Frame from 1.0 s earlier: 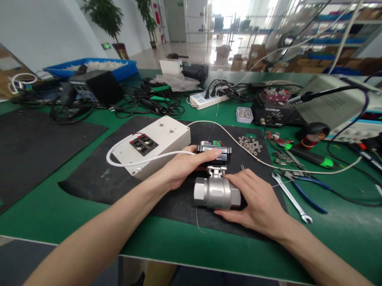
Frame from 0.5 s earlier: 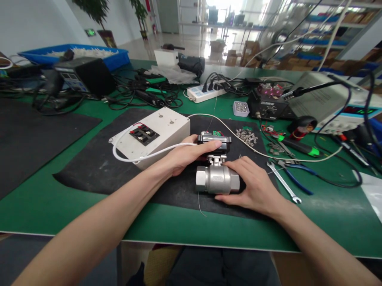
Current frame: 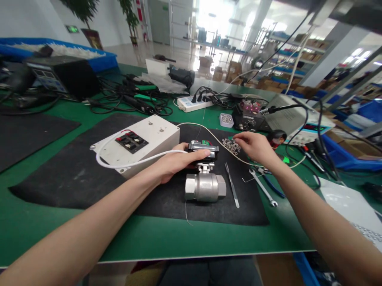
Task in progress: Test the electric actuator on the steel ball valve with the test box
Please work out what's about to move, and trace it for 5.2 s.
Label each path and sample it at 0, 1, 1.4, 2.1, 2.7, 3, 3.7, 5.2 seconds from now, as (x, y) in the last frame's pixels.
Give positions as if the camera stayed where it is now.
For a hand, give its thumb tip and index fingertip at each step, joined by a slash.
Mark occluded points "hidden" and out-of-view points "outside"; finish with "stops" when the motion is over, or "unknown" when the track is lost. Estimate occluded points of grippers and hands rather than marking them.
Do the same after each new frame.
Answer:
small metal screw: hidden hidden hidden hidden hidden (228, 140) (208, 172) (209, 167)
left hand: (212, 152)/(206, 151) (211, 151)/(202, 150) (211, 151)/(202, 150) (211, 151)/(201, 150) (211, 151)/(201, 150) (211, 151)/(201, 149) (211, 151)/(200, 149) (208, 148)/(185, 137)
right hand: (236, 141)/(232, 141) (229, 143)/(231, 140) stops

